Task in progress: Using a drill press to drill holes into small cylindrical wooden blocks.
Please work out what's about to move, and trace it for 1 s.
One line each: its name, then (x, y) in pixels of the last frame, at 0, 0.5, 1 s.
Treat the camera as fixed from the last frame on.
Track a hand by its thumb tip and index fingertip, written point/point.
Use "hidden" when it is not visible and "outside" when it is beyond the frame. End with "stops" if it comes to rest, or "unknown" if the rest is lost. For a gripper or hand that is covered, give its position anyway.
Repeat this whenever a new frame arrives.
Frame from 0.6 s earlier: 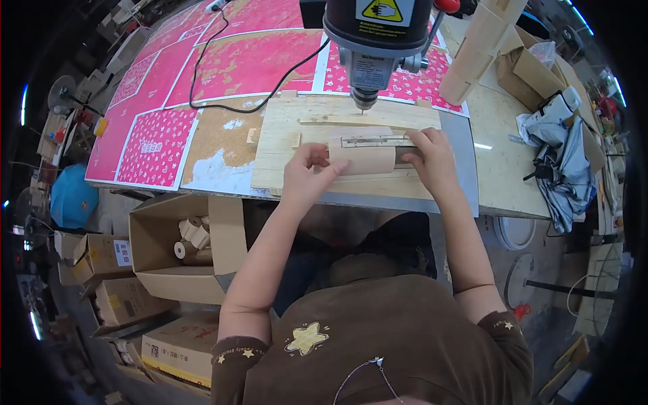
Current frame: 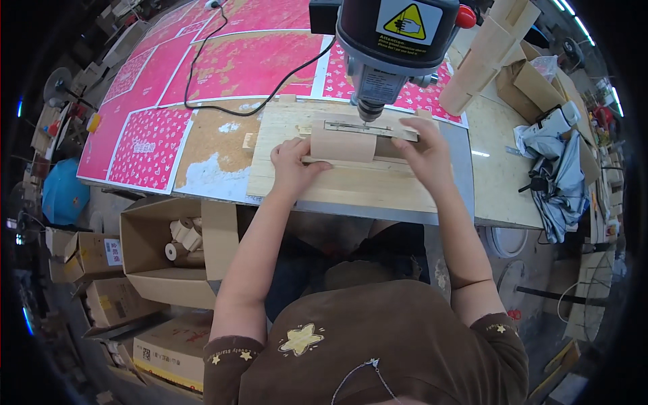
drill press feed lever with red knob: (456, 25) (452, 52) (429, 107)
right hand: (399, 140)/(406, 119) (461, 6)/(460, 22) (414, 137)/(412, 129)

